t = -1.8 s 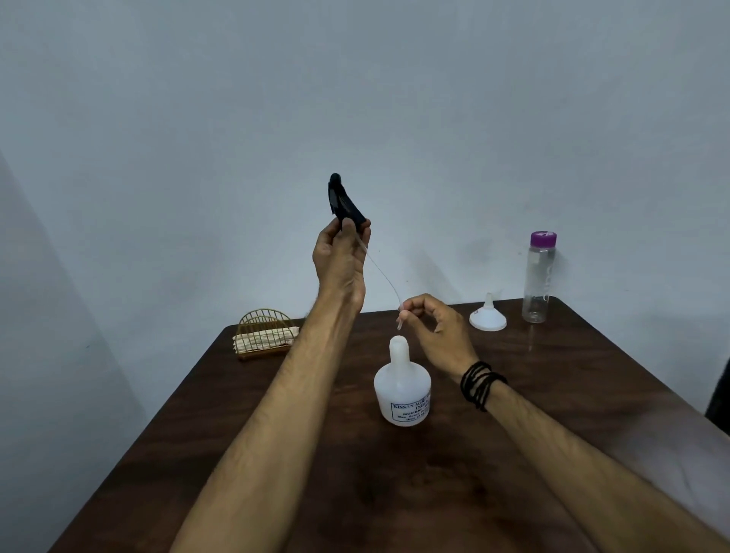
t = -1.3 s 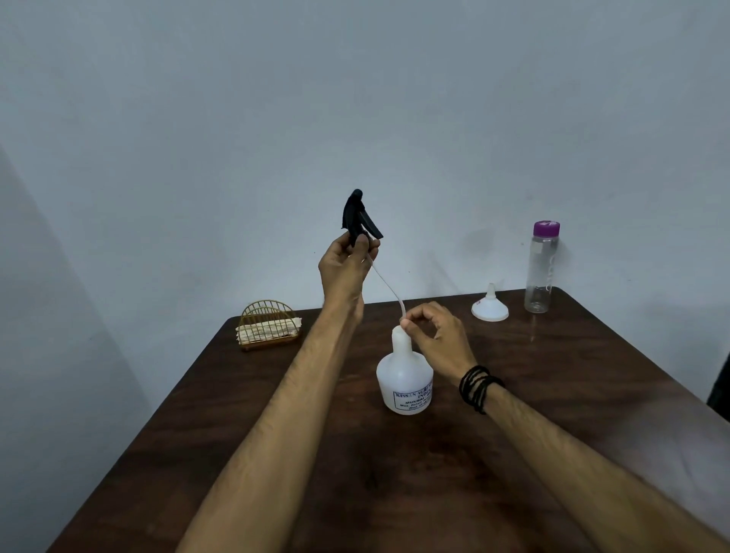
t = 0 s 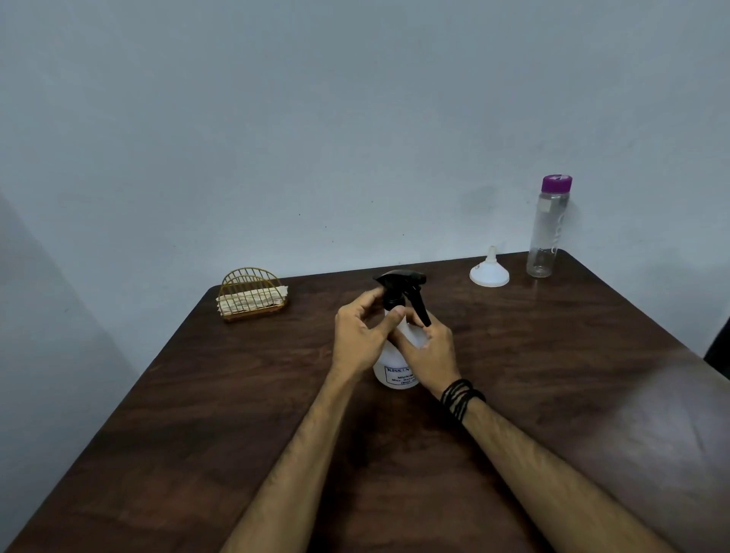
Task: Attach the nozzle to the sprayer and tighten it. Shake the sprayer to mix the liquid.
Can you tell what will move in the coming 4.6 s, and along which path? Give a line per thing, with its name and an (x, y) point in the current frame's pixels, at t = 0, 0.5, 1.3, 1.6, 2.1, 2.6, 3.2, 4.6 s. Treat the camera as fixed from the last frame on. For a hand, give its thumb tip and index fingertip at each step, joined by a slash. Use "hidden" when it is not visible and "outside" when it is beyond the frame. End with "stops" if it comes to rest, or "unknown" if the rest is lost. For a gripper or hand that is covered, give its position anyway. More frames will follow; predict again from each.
black trigger spray nozzle: (400, 287) (397, 288) (399, 289) (397, 288) (399, 289) (391, 284) (401, 286) (457, 342)
white plastic spray bottle: (398, 356) (398, 355) (398, 356) (399, 356) (399, 358) (392, 363) (407, 370) (547, 420)
left hand: (399, 310)/(393, 285) (381, 299)/(387, 295) (383, 300)/(396, 292) (392, 303)/(394, 294) (391, 302)/(397, 299) (406, 322)/(381, 313) (438, 401)/(389, 356) (582, 412)/(541, 425)
right hand: (388, 324)/(392, 314) (383, 326)/(390, 317) (383, 326)/(387, 317) (383, 328)/(390, 318) (385, 329)/(395, 322) (413, 340)/(429, 300) (381, 320)/(396, 281) (446, 357)/(458, 365)

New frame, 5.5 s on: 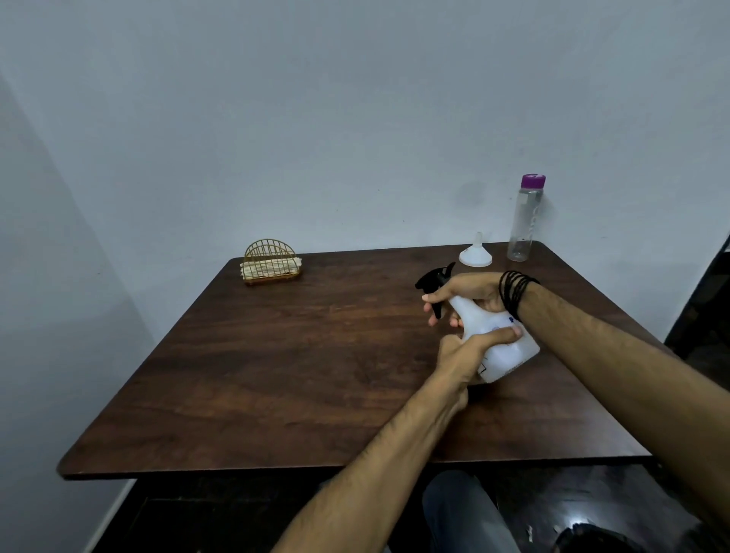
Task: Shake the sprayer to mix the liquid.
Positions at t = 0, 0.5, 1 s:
black trigger spray nozzle: (435, 282) (430, 279) (406, 254)
white plastic spray bottle: (495, 339) (488, 335) (426, 331)
left hand: (526, 336)/(500, 343) (517, 329)/(490, 337) (418, 298)/(395, 287)
right hand: (424, 301)/(426, 310) (419, 301)/(420, 309) (393, 268)/(393, 285)

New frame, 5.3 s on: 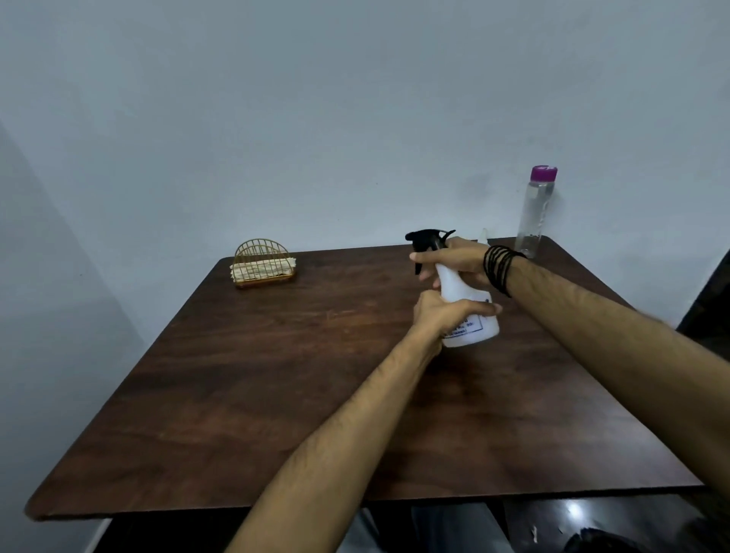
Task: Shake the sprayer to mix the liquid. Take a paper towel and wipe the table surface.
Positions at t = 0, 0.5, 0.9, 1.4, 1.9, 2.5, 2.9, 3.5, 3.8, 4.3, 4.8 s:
black trigger spray nozzle: (428, 241) (425, 209) (430, 199) stops
white plastic spray bottle: (465, 310) (433, 267) (435, 248) stops
white paper towel: hidden hidden hidden hidden hidden hidden hidden hidden (270, 264) (289, 244) (326, 245)
left hand: (501, 308)/(468, 310) (443, 270)/(423, 257) (438, 255)/(424, 249) (434, 263)/(411, 238) (325, 286)/(308, 278) (301, 287)/(283, 281) stops

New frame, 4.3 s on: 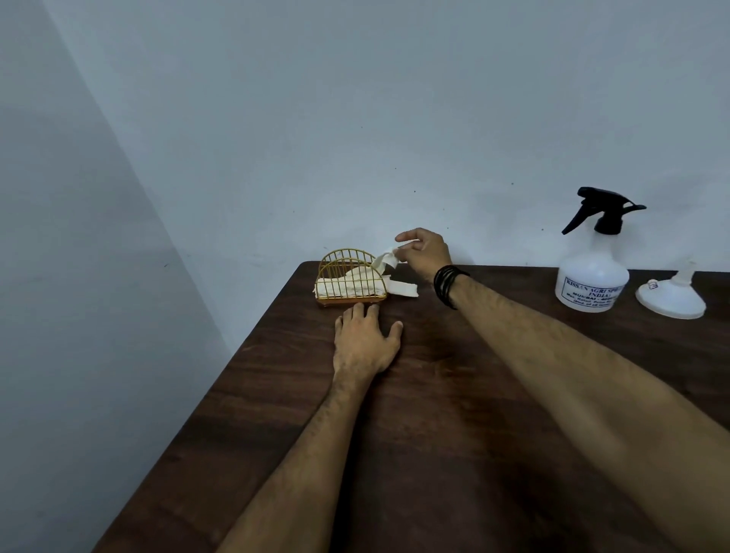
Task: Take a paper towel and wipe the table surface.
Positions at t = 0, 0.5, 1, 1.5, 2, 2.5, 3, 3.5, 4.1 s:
white paper towel: (386, 260) (434, 265) (401, 273) (451, 303) (516, 339) (563, 370) (612, 395) (573, 440) (522, 373)
white paper towel: (386, 286) (386, 286) (367, 279) (380, 281) stops
left hand: (399, 320)/(374, 307) (399, 321)/(374, 306) (399, 320)/(374, 307) (399, 322)/(376, 308) (515, 340)/(515, 349) (556, 362)/(548, 345) (491, 341)/(497, 345) (444, 371)/(420, 341) (438, 369)/(418, 339)
right hand: (396, 255)/(396, 246) (434, 211)/(426, 234) (388, 280)/(395, 277) (451, 282)/(438, 277) (519, 311)/(523, 302) (570, 360)/(566, 320) (615, 385)/(609, 381) (591, 451)/(586, 450) (511, 407)/(516, 359)

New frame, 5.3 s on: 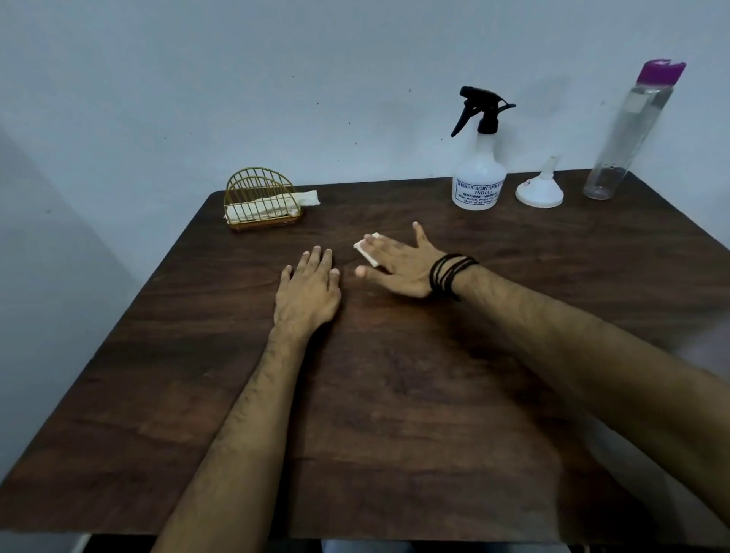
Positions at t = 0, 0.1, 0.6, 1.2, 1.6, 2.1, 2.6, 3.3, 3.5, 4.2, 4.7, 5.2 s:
white paper towel: (368, 249) (393, 243) (509, 289) (538, 331) (474, 367) (487, 354) (448, 300) (420, 301) (401, 337) (403, 386) (507, 377) (472, 327)
left hand: (332, 269)/(325, 247) (333, 269)/(326, 248) (334, 269)/(325, 249) (336, 269)/(324, 249) (336, 270)/(324, 250) (336, 270)/(324, 250) (336, 270)/(324, 250) (337, 269)/(325, 249) (336, 270)/(324, 250) (336, 270)/(323, 251) (344, 271)/(325, 250) (359, 275)/(325, 251)
right hand: (358, 269)/(360, 239) (383, 258)/(386, 233) (512, 314)/(502, 275) (536, 373)/(529, 308) (488, 389)/(463, 370) (495, 347)/(481, 339) (461, 302)/(443, 298) (432, 295)/(414, 296) (395, 343)/(387, 330) (405, 385)/(394, 382) (497, 378)/(493, 370) (463, 323)/(466, 325)

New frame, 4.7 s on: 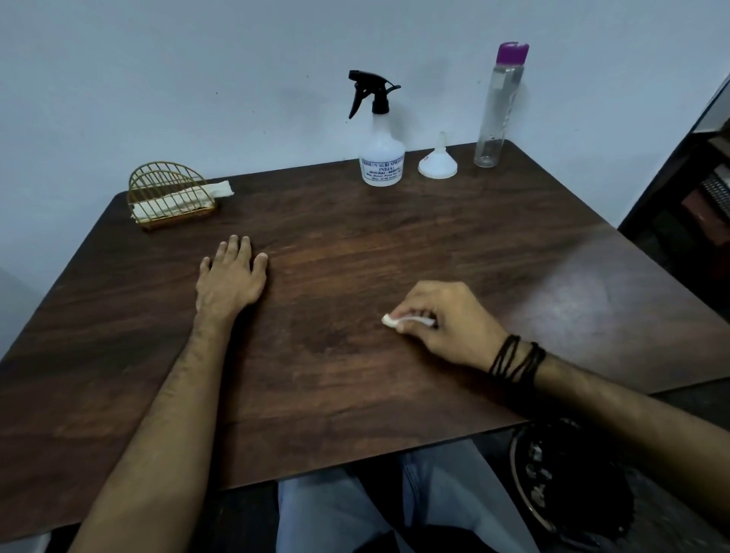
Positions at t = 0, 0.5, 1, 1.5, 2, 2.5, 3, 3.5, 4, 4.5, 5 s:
white paper towel: (406, 322) (377, 286) (399, 229) (370, 220) (287, 267) (285, 238) (268, 232) (274, 263) (378, 214) (353, 266) (359, 295)
left hand: (262, 254)/(242, 237) (277, 255)/(242, 238) (279, 257)/(243, 237) (278, 256)/(243, 237) (266, 254)/(243, 236) (248, 254)/(233, 237) (243, 255)/(232, 236) (245, 256)/(232, 236) (265, 254)/(237, 237) (271, 256)/(244, 237) (281, 259)/(254, 239)
right hand: (398, 323)/(395, 318) (369, 283)/(373, 285) (400, 230)/(397, 229) (378, 220)/(367, 215) (295, 270)/(293, 268) (296, 234)/(285, 235) (280, 227)/(261, 226) (269, 290)/(283, 290) (377, 212)/(379, 217) (356, 269)/(354, 270) (362, 291)/(360, 293)

